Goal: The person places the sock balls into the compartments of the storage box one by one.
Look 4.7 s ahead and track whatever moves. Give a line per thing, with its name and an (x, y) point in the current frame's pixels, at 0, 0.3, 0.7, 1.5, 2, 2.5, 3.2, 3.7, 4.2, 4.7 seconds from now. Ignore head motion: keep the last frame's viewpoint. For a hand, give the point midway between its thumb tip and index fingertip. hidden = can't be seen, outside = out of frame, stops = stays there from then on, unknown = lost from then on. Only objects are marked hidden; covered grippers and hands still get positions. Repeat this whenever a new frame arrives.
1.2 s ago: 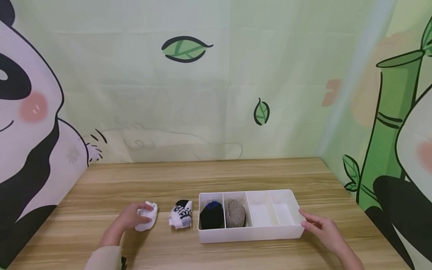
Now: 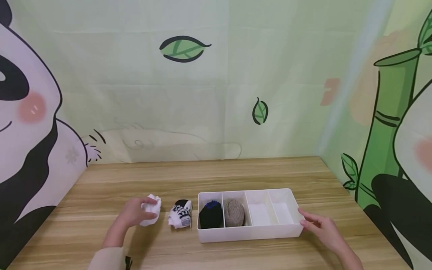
white sock ball: (151, 211) (155, 208) (161, 205) (182, 201) (194, 199) (206, 197) (220, 196) (234, 197) (249, 200) (256, 201)
left hand: (159, 204) (163, 201) (168, 201) (189, 197) (199, 197) (209, 195) (223, 194) (234, 196) (248, 200) (255, 199)

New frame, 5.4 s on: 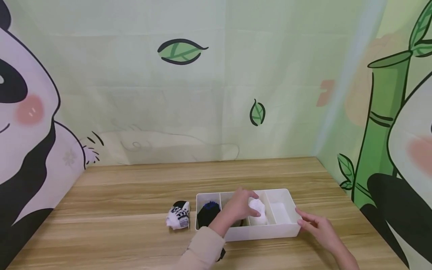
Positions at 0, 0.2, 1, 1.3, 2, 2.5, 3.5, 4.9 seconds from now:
left hand: (253, 202) (253, 201) (248, 201) (239, 199) (223, 196) (208, 196) (187, 197) (185, 205)

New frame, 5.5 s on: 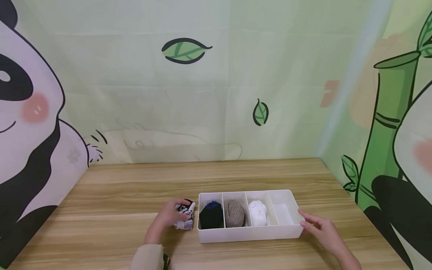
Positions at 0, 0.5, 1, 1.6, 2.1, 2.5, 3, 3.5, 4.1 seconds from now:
black and white patterned sock ball: (184, 214) (184, 214) (184, 207) (187, 202) (193, 200) (196, 199) (203, 197) (214, 195) (231, 197)
left hand: (189, 205) (189, 204) (190, 197) (192, 192) (197, 191) (200, 191) (207, 189) (217, 187) (232, 188)

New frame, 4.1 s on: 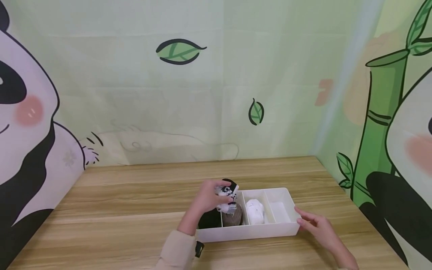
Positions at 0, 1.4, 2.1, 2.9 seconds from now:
black and white patterned sock ball: (227, 197) (262, 199) (277, 201) (280, 212)
left hand: (228, 188) (261, 190) (273, 191) (270, 192)

